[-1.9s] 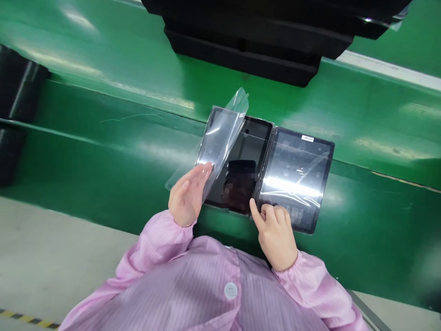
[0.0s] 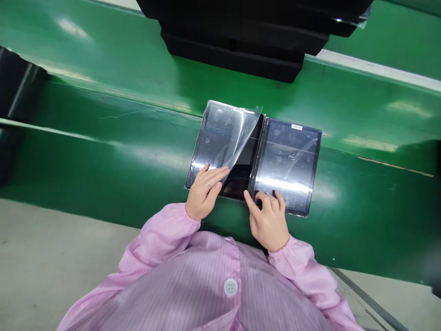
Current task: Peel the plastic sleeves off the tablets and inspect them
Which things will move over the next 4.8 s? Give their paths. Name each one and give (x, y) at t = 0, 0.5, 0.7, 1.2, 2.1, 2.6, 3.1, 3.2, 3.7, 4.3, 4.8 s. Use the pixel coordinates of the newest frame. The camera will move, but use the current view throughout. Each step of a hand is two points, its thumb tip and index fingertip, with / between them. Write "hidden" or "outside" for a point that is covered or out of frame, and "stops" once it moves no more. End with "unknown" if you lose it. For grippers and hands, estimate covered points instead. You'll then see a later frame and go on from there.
clear plastic sleeve: (287, 165) (287, 165) (287, 165) (287, 165) (287, 165) (287, 165) (287, 165) (287, 165) (287, 165) (287, 165) (282, 151)
left hand: (218, 183)/(231, 171) (216, 182)/(229, 170) (216, 182)/(228, 171) (214, 180)/(227, 171) (213, 178)/(227, 170) (214, 178)/(227, 170) (232, 199)/(235, 169) (246, 199)/(244, 173) (258, 207)/(263, 176) (261, 200)/(254, 202) (243, 188)/(245, 195)
right hand: (257, 208)/(244, 194) (260, 212)/(244, 196) (259, 213)/(245, 197) (257, 214)/(244, 196) (248, 189)/(248, 195) (250, 186)/(249, 194) (283, 173)/(278, 171) (308, 158)/(307, 149) (308, 136)/(305, 127) (320, 192)/(327, 178) (330, 195)/(320, 187)

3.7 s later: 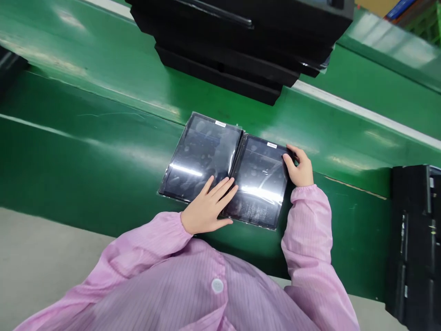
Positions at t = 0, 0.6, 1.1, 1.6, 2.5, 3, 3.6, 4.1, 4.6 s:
clear plastic sleeve: (258, 181) (258, 181) (255, 168) (257, 181) (252, 180) (166, 217) (164, 209) (180, 192) (257, 180)
left hand: (231, 219)/(239, 189) (233, 212)/(227, 214) (216, 199)/(217, 206) (228, 202)/(224, 169) (230, 204)/(219, 166) stops
right hand: (283, 155)/(282, 147) (290, 208)/(298, 195) (297, 211)/(290, 203) (284, 212)/(269, 207) (253, 203)/(245, 195) (204, 258)/(203, 261) (198, 263)/(200, 259) (200, 250)/(199, 248) (278, 207)/(279, 198)

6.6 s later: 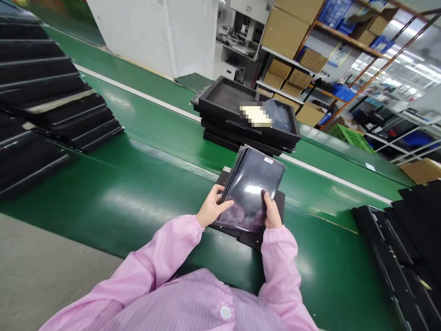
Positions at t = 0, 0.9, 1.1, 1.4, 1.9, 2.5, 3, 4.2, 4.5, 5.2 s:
black tablet: (247, 190) (271, 190) (267, 184) (266, 185) (276, 189) (277, 192) (275, 193) (279, 188) (278, 186) (277, 184)
black tablet: (251, 191) (259, 189) (258, 184) (257, 187) (264, 190) (263, 192) (262, 193) (264, 188) (264, 186) (263, 184)
clear plastic sleeve: (251, 191) (258, 189) (257, 183) (256, 184) (264, 186) (264, 189) (263, 190) (265, 186) (265, 184) (263, 182)
left hand: (236, 199)/(223, 191) (254, 154)/(248, 166) (262, 146)/(260, 160) (259, 150)/(262, 163) (270, 153)/(268, 164) (272, 156)/(266, 167) (271, 157)/(268, 167) (275, 157)/(272, 167) (274, 155)/(270, 166) (272, 153)/(269, 165)
right hand: (261, 190)/(260, 194) (246, 205)/(251, 191) (241, 199)/(263, 177) (237, 216)/(266, 174) (275, 212)/(279, 176) (268, 217)/(281, 182) (270, 210)/(278, 183) (280, 207)/(278, 182) (278, 206)/(278, 179) (255, 208)/(278, 173)

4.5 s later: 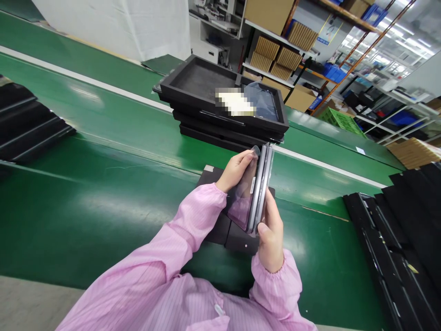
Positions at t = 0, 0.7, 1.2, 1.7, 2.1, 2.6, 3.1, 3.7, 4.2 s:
black tablet: (262, 189) (260, 188) (256, 193) (257, 205) (267, 204) (274, 195) (275, 191) (272, 204) (274, 219)
black tablet: (247, 189) (246, 187) (243, 193) (241, 206) (248, 204) (257, 194) (257, 191) (255, 204) (256, 217)
clear plastic sleeve: (245, 189) (244, 187) (241, 193) (240, 206) (246, 204) (256, 194) (256, 190) (254, 204) (255, 217)
left hand: (254, 154)/(254, 164) (253, 151)/(252, 163) (249, 153)/(250, 166) (244, 162)/(247, 171) (252, 163)/(255, 166) (263, 160)/(260, 161) (262, 160)/(259, 158) (255, 170)/(254, 169) (259, 181)/(258, 178)
right hand: (260, 220)/(260, 183) (233, 222)/(259, 177) (237, 233)/(256, 183) (246, 226)/(251, 196) (260, 218)/(262, 197) (276, 207)/(275, 192) (267, 213)/(274, 189) (281, 212)/(271, 205) (269, 232)/(277, 222)

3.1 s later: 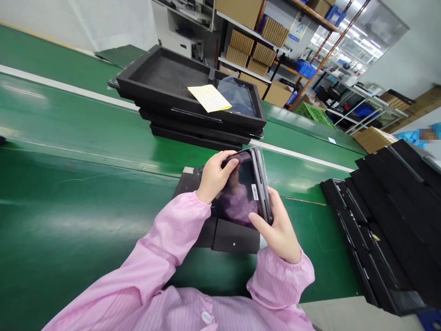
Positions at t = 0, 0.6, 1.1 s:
black tablet: (256, 187) (253, 201) (255, 215)
black tablet: (238, 188) (235, 203) (236, 216)
clear plastic sleeve: (237, 188) (235, 203) (236, 216)
left hand: (239, 157)/(238, 155) (231, 168)/(234, 166) (236, 180)/(238, 176)
right hand: (248, 210)/(253, 185) (259, 208)/(251, 202) (249, 231)/(258, 218)

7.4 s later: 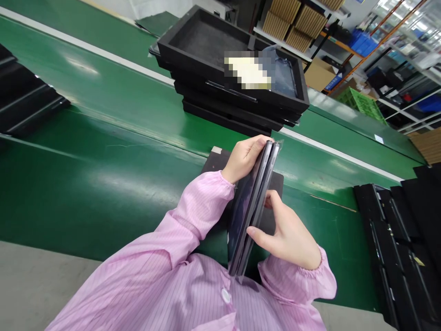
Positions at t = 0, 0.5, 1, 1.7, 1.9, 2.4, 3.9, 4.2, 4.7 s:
black tablet: (258, 208) (261, 214) (264, 225) (268, 232) (268, 233) (268, 234) (272, 250) (274, 251) (262, 240)
black tablet: (248, 206) (250, 212) (254, 222) (256, 230) (256, 231) (257, 232) (259, 248) (261, 248) (251, 237)
clear plastic sleeve: (246, 206) (248, 212) (252, 222) (253, 230) (253, 231) (254, 232) (256, 247) (258, 248) (248, 236)
left hand: (266, 137)/(274, 150) (272, 142)/(279, 155) (282, 158)/(295, 156) (287, 183)/(300, 165) (286, 196)/(301, 164) (283, 216)/(301, 167) (298, 213)/(307, 189) (301, 209)/(303, 189) (275, 190)/(281, 173)
right hand: (248, 225)/(255, 205) (250, 224)/(259, 204) (275, 195)/(291, 162) (280, 201)/(294, 166) (281, 201)/(293, 166) (277, 203)/(290, 170) (298, 207)/(305, 191) (296, 207)/(306, 191) (271, 199)/(280, 177)

